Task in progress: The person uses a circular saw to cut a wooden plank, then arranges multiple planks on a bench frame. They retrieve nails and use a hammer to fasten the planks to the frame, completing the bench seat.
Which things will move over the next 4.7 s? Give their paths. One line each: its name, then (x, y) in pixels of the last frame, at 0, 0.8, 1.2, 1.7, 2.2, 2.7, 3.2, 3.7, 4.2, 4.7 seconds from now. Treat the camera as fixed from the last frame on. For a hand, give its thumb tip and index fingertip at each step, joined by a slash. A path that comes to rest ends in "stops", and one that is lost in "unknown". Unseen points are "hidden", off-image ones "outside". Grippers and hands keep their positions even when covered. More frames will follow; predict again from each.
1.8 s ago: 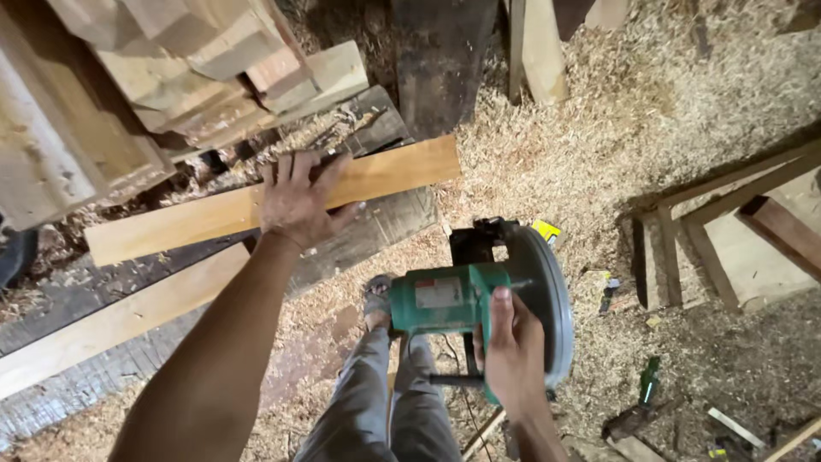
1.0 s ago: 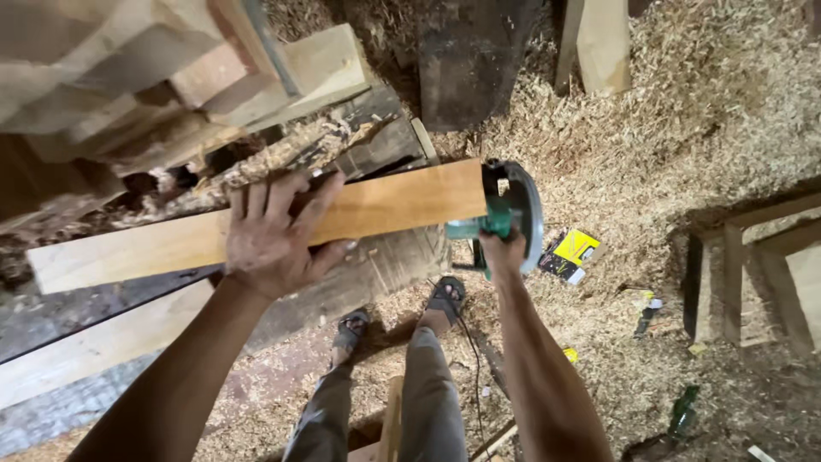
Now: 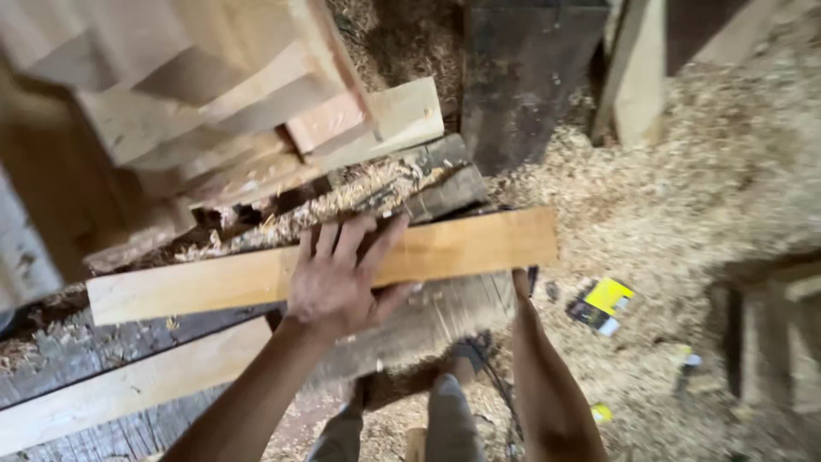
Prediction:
green circular saw: (502, 251) (509, 297) stops
golden wooden plank: (326, 267) (304, 384) (168, 433) (109, 450) outside outside outside outside outside outside
pale orange wooden plank: (135, 382) (135, 382) (135, 382) (123, 412) outside outside outside outside outside outside
left hand: (411, 292)/(398, 222) (441, 360)/(443, 297) (300, 385)/(276, 339) (196, 384)/(215, 420) outside outside outside outside outside outside
right hand: (499, 253)/(504, 243) (489, 446)/(513, 394) (365, 370)/(330, 317) (314, 372)/(271, 320) (241, 460)/(192, 428) outside outside outside outside outside

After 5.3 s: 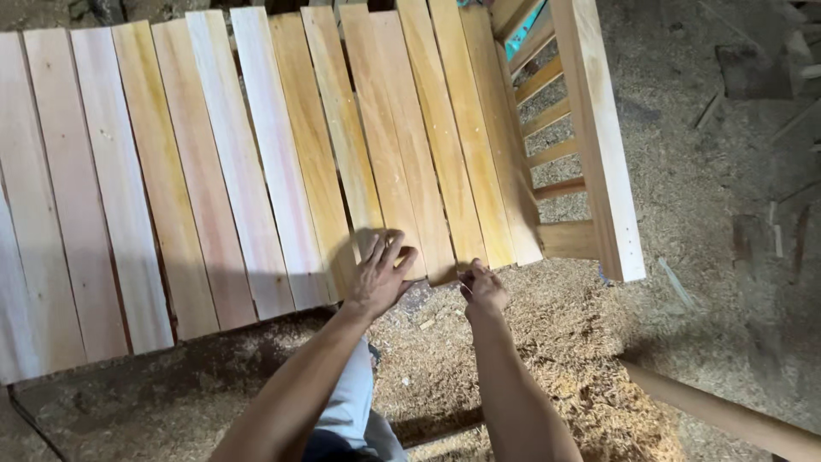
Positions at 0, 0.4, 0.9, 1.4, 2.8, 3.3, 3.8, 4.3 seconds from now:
left hand: (411, 267)/(420, 246) (415, 281)/(423, 246) (414, 269)/(420, 229) (306, 280)/(264, 245) outside outside unknown
right hand: (477, 261)/(473, 271) (450, 271)/(441, 280) (441, 272)/(439, 278) (341, 267)/(338, 265) outside outside outside outside

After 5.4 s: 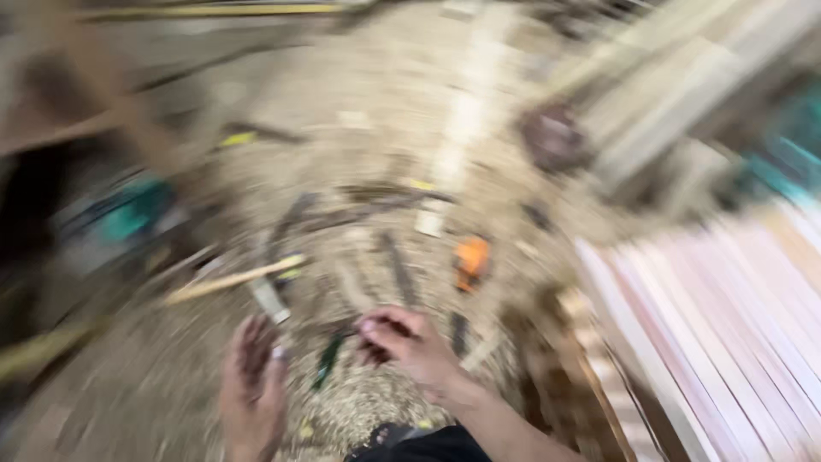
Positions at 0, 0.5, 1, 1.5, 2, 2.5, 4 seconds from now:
right hand: (370, 328)/(360, 328) (530, 422)/(518, 409) outside outside outside unknown

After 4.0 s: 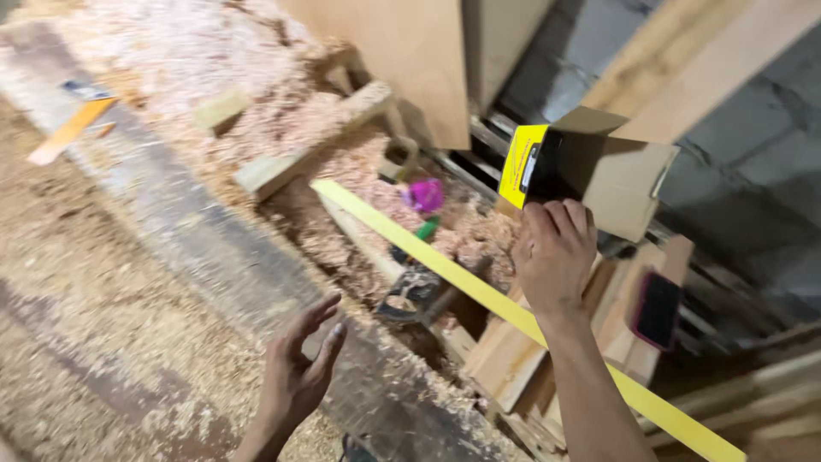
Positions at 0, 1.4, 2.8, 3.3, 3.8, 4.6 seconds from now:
long yellow strip: (513, 314) (513, 314) (476, 384) (485, 385) stops
yellow and black nail box: (564, 169) (571, 286) (580, 297) (580, 297) (580, 297) hidden
open brown cardboard box of nails: (398, 159) (398, 159) (389, 182) (373, 205) (344, 232) outside
claw hammer: (450, 288) (450, 288) (450, 288) (463, 301) (512, 237) (205, 388)
left hand: (340, 326)/(333, 293) (375, 286)/(372, 265) (382, 206)/(388, 215) (362, 239)/(367, 247) (335, 265)/(342, 274) outside
right hand: (525, 222)/(527, 215) (556, 306)/(575, 296) (412, 349)/(413, 331) (455, 289)/(459, 298) (500, 238)/(498, 251) (214, 409)/(224, 403)

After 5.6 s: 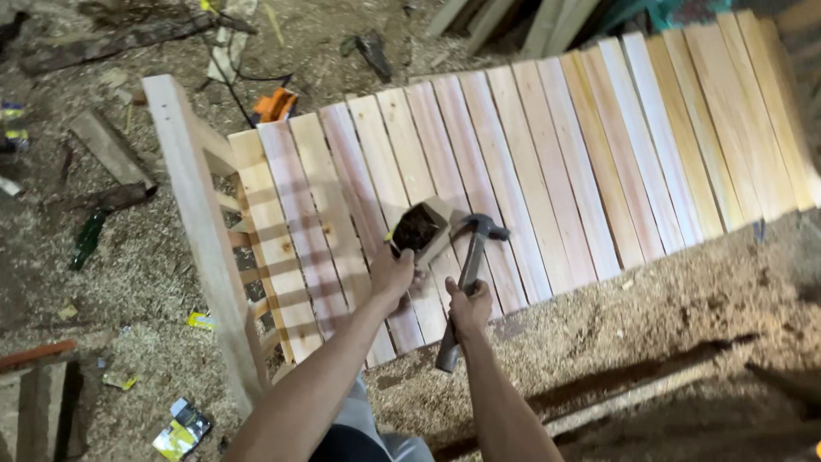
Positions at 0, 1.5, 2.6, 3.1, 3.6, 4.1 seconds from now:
open brown cardboard box of nails: (421, 231) (422, 229) (434, 233) (427, 234) (391, 238) (391, 238)
claw hammer: (468, 280) (444, 289) stops
handful of nails: hidden hidden hidden hidden (429, 242) (393, 263)
left hand: (410, 252)/(411, 249) (401, 240)/(397, 227) (413, 240)/(403, 228) (411, 238)/(399, 228) (381, 255)/(372, 239) (371, 243)/(400, 238)
right hand: (448, 284)/(462, 289) (410, 230)/(412, 232) (420, 235)/(414, 233) (427, 238)/(429, 229) (432, 239)/(432, 233) (400, 264)/(400, 253)

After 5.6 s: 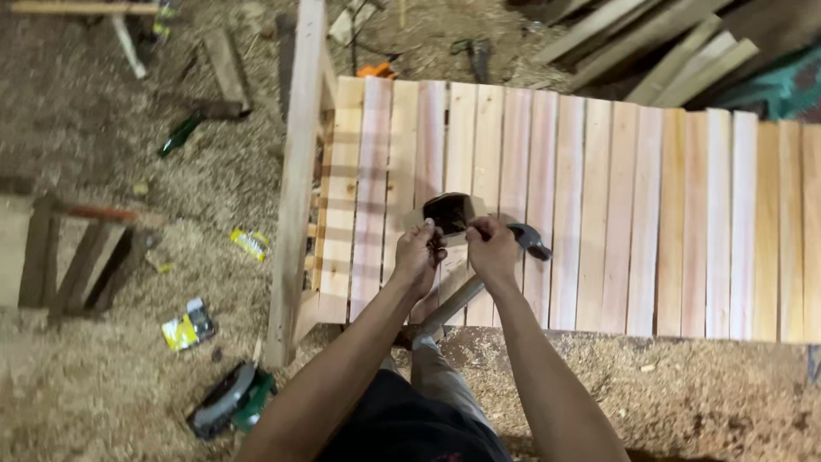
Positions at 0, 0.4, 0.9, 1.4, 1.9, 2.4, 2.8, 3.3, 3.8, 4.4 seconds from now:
open brown cardboard box of nails: (450, 216) (450, 216) (450, 216) (450, 216) (450, 216) (450, 216) (450, 216) (450, 216) (446, 216) (487, 183)
claw hammer: (468, 290) (468, 290) (468, 290) (468, 290) (468, 290) (485, 271) (509, 285) (405, 294) (412, 286) (412, 286)
handful of nails: (434, 241) (405, 252) (416, 246) (432, 242) (454, 252) (389, 287) (360, 318) (347, 312) (348, 304) (372, 311)
left hand: (429, 222)/(433, 226) (393, 232)/(403, 232) (407, 226)/(412, 230) (428, 223)/(432, 223) (456, 246)/(459, 245) (404, 277)/(404, 276) (363, 308)/(362, 304) (350, 303)/(351, 300) (353, 291)/(354, 295) (377, 294)/(375, 295)
right hand: (469, 229)/(469, 223) (440, 223)/(445, 218) (442, 209)/(453, 213) (464, 212)/(466, 208) (466, 244)/(470, 241) (465, 277)/(477, 291) (488, 287)/(498, 285) (415, 318)/(431, 309) (430, 266)/(444, 240) (494, 208)/(490, 203)

